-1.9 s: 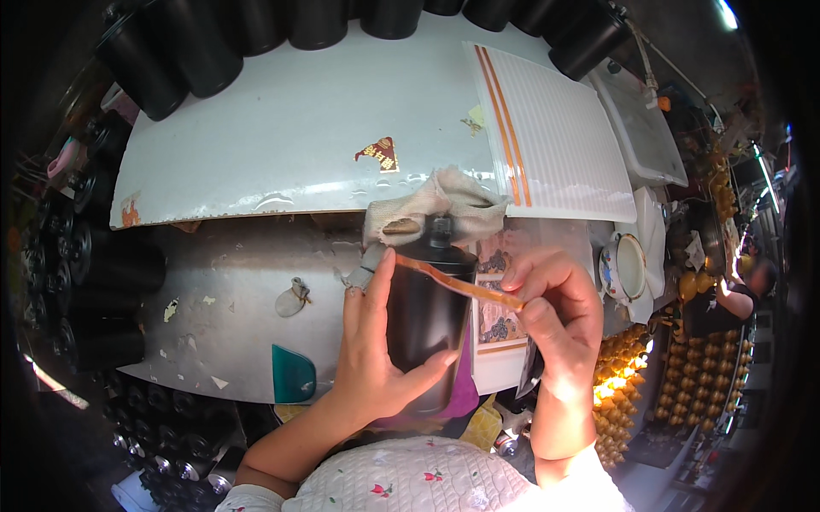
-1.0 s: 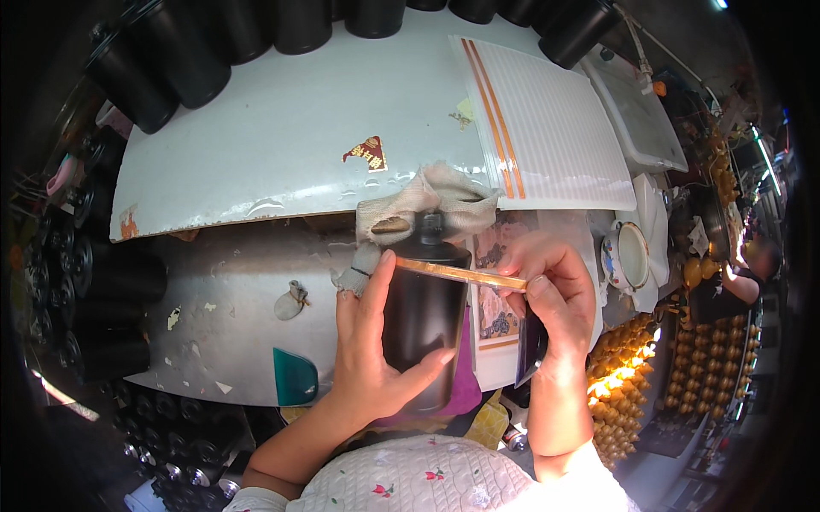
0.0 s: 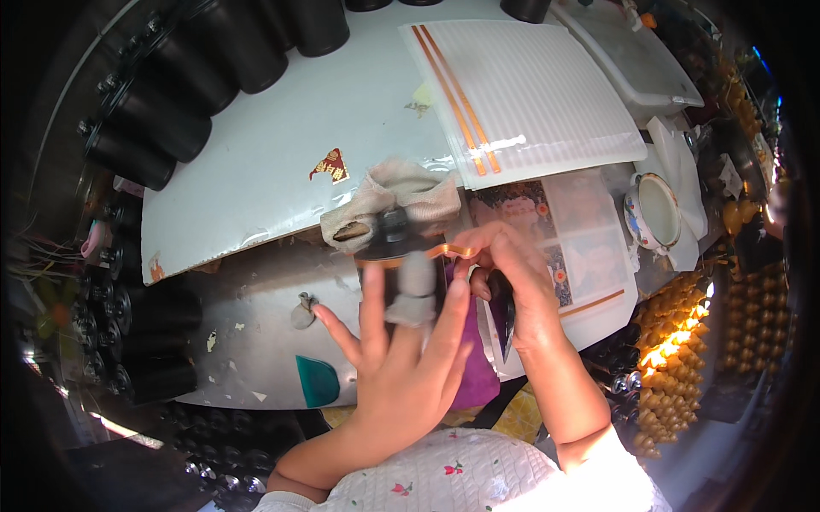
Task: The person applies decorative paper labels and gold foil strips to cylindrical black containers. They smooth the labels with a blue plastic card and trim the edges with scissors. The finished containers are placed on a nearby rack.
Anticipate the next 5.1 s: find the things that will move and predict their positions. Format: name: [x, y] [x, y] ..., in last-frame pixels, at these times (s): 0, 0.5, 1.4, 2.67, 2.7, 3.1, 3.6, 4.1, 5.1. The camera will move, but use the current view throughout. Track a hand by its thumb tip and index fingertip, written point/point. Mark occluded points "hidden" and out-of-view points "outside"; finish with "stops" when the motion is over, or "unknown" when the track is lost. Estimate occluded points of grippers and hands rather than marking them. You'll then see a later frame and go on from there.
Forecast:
black bottle with decorative label: [405, 307] [401, 314] [410, 313] [397, 312] [396, 312] [414, 307] [404, 313] [409, 320] [389, 316]
gold foil strip: [425, 253] [389, 264] [397, 263] [384, 266] [383, 266] [402, 257] [390, 257] [406, 254] [370, 255]
blue plastic card: [502, 314] [465, 310] hidden hidden hidden [512, 284] [494, 294] [470, 306] [440, 256]
left hand: [453, 347]/[453, 283] [419, 361]/[343, 263] [424, 356]/[362, 273] [421, 360]/[330, 265] [420, 359]/[328, 265] [430, 361]/[451, 285] [426, 339]/[337, 262] [428, 353]/[434, 279] [423, 392]/[384, 341]
right hand: [485, 245]/[475, 247] [429, 260]/[437, 259] [440, 255]/[447, 255] [418, 336]/[428, 252] [417, 336]/[425, 254] [542, 255]/[531, 240] [439, 299]/[436, 236] [483, 260]/[473, 218] [449, 244]/[465, 232]

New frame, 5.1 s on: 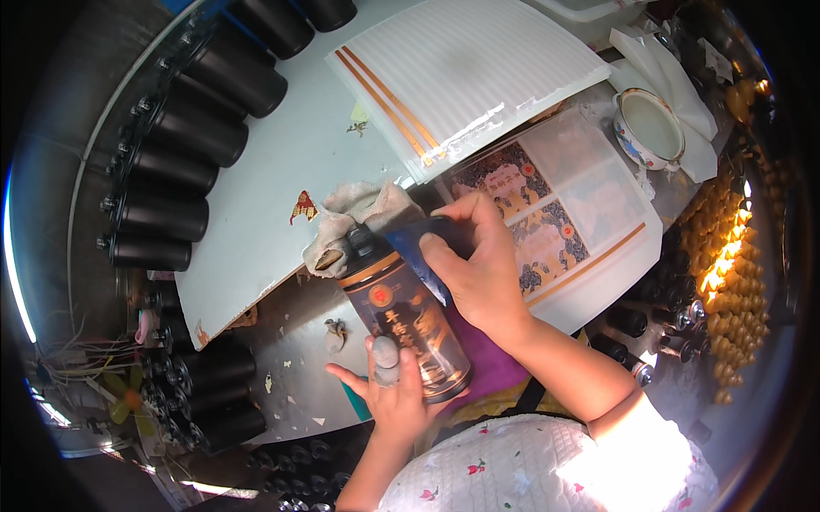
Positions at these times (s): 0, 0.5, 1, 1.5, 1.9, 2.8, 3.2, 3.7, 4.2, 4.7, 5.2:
black bottle with decorative label: [405, 320] [406, 322] [404, 324] [406, 320] [397, 319] [408, 314] [413, 306] [417, 301] [417, 313] stops
gold foil strip: [372, 270] [373, 270] [369, 273] [373, 268] [374, 266] [380, 252] [380, 241] [374, 230] [372, 240] stops
gold foil strip: [396, 99] [396, 99] [396, 99] [396, 99] [396, 99] [402, 99] [561, 134] [599, 335] [496, 461] [471, 391] [493, 366]
blue plastic card: [423, 253] [426, 253] [419, 254] [428, 246] [441, 235] [467, 213] [656, 210] [642, 264] [624, 315] [602, 359] [600, 341]
left hand: [463, 384]/[398, 345] [457, 396]/[382, 352] [456, 382]/[381, 347] [455, 380]/[377, 347] [432, 382]/[381, 338] [440, 376]/[376, 338] [447, 369]/[373, 330] [455, 364]/[385, 332] [474, 387]/[410, 344] [437, 420]/[426, 418] [425, 386]/[426, 391]
right hand: [426, 239]/[441, 222] [429, 239]/[444, 222] [424, 243]/[437, 224] [431, 232]/[444, 214] [401, 329]/[391, 310] [467, 151]/[472, 160] [674, 141]/[686, 155] [666, 299]/[708, 270] [539, 442]/[534, 429] [606, 293]/[603, 275] [599, 289]/[601, 270]

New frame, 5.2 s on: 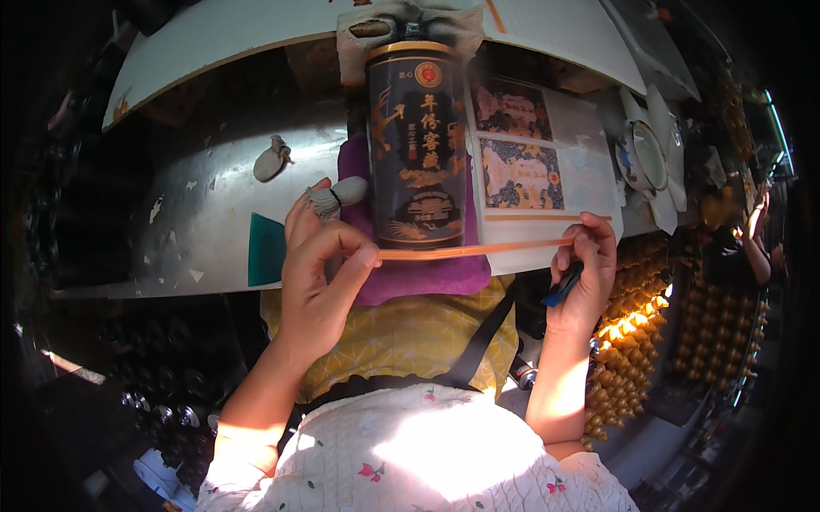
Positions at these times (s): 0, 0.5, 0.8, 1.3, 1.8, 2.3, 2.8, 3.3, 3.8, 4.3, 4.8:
black bottle with decorative label: [418, 143] [418, 143] [418, 143] [425, 144] [429, 144] stops
gold foil strip: [414, 46] [414, 46] [414, 46] [415, 46] [416, 44] [421, 44] [418, 43] [425, 41] stops
gold foil strip: [471, 250] [465, 249] [470, 250] [461, 249] [460, 249] [458, 251] [456, 251] [428, 255] stops
blue plastic card: [562, 285] [560, 281] [562, 283] [561, 279] [562, 279] [562, 278] [563, 277] [501, 304] [487, 307] hidden hidden
left hand: [370, 252]/[363, 265] [370, 246]/[367, 257] [330, 241]/[333, 223] [428, 325]/[388, 253] [429, 329]/[377, 248] [432, 328]/[375, 246] [437, 317]/[370, 227] [402, 263]/[365, 200] [424, 254]/[374, 188] [398, 247]/[371, 189] [443, 326]/[432, 278]
right hand: [580, 231]/[586, 217] [579, 226]/[583, 213] [579, 229]/[582, 213] [576, 227]/[580, 213] [579, 225]/[580, 211] [579, 223]/[579, 209] [584, 220]/[578, 202] [507, 231]/[487, 210] [463, 251]/[476, 207] stops

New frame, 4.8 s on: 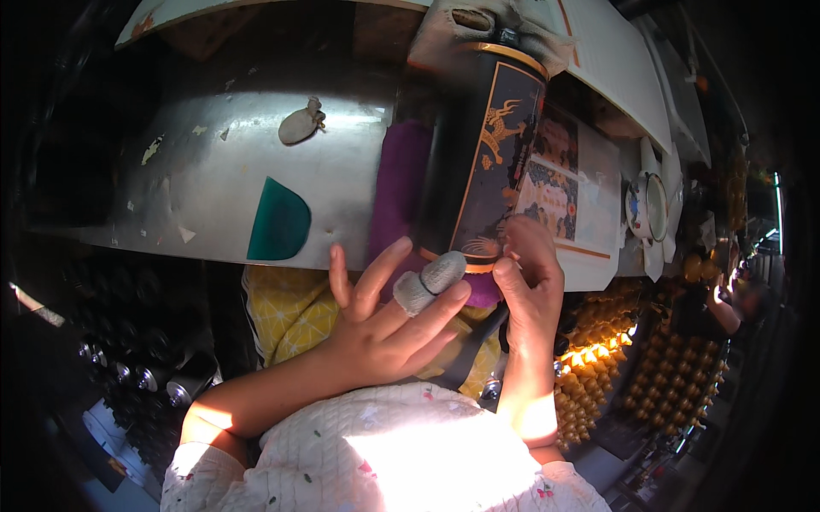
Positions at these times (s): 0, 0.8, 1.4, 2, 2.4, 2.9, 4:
black bottle with decorative label: [482, 154] [459, 142] [457, 150] [457, 146] stops
gold foil strip: [478, 269] [477, 245] [439, 261] [453, 282] [465, 266] [460, 266] [471, 261]
left hand: [449, 333]/[459, 286] [444, 264]/[480, 216] [419, 251]/[398, 154] [408, 309]/[395, 235] [416, 311]/[401, 237] [413, 311]/[396, 237] [456, 298]/[477, 259]
right hand: [489, 263]/[503, 222] [522, 265]/[510, 223] [485, 264]/[490, 246] [521, 319]/[533, 311] [530, 282]/[532, 288] [522, 274]/[529, 283] [500, 281]/[511, 282]

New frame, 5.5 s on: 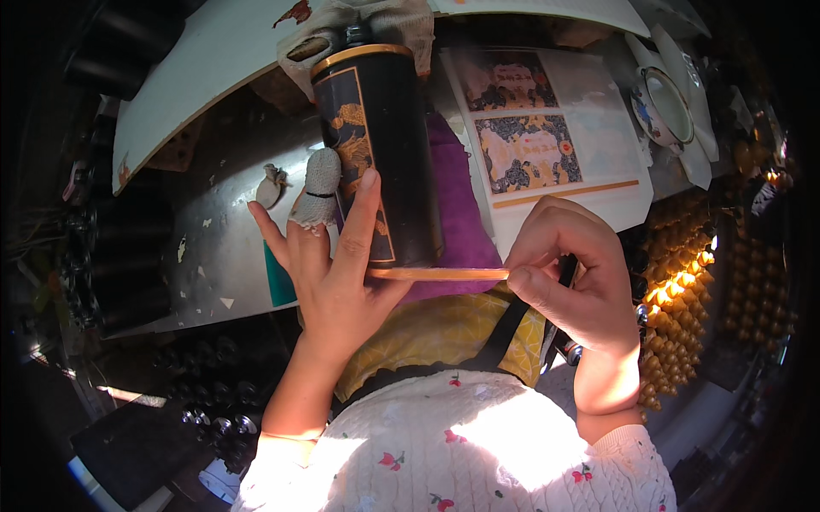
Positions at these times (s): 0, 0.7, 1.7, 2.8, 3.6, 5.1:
gold foil strip: [436, 274] [422, 265] [397, 274] [389, 274] [405, 275] [411, 266]
blue plastic card: [566, 274] [533, 310] [460, 289] [474, 289] hidden hidden
left hand: [419, 259]/[359, 175] [413, 257]/[332, 180] [409, 263]/[320, 185] [406, 267]/[318, 187] [438, 338]/[367, 268] [423, 257]/[387, 194]
right hand: [513, 280]/[520, 275] [491, 250]/[500, 252] [408, 285]/[450, 239] [417, 285]/[434, 271] [434, 280]/[447, 274] [442, 303]/[413, 278]

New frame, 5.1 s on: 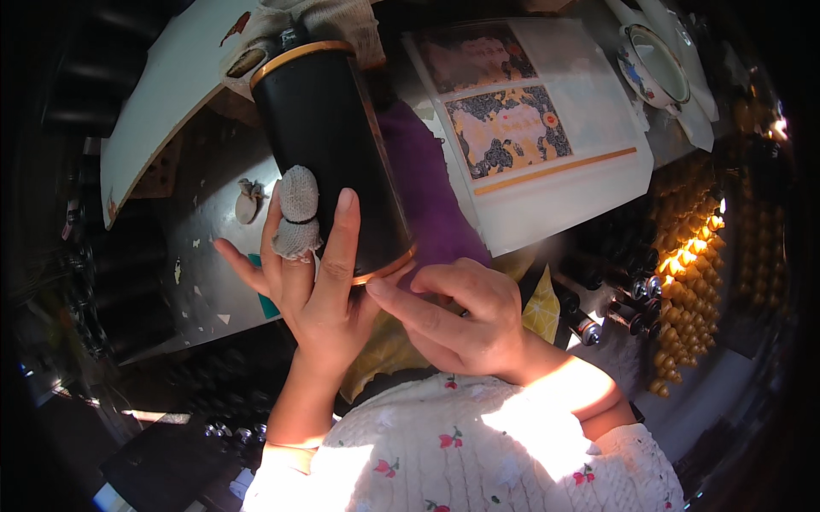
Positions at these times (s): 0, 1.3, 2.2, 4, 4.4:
black bottle with decorative label: [333, 156] [328, 161] [313, 164] [725, 329] hidden
gold foil strip: [300, 51] [298, 54] [286, 63] [725, 333] hidden
gold foil strip: [386, 269] [368, 274] [355, 274] [714, 288] hidden
left hand: [400, 257]/[350, 197] [394, 257]/[269, 193] [368, 278]/[294, 201] [421, 322]/[330, 166] [365, 234]/[278, 147]
right hand: [427, 303]/[386, 283] [429, 256]/[449, 221] [428, 254]/[446, 222] [729, 352]/[738, 351] [621, 306]/[627, 307]

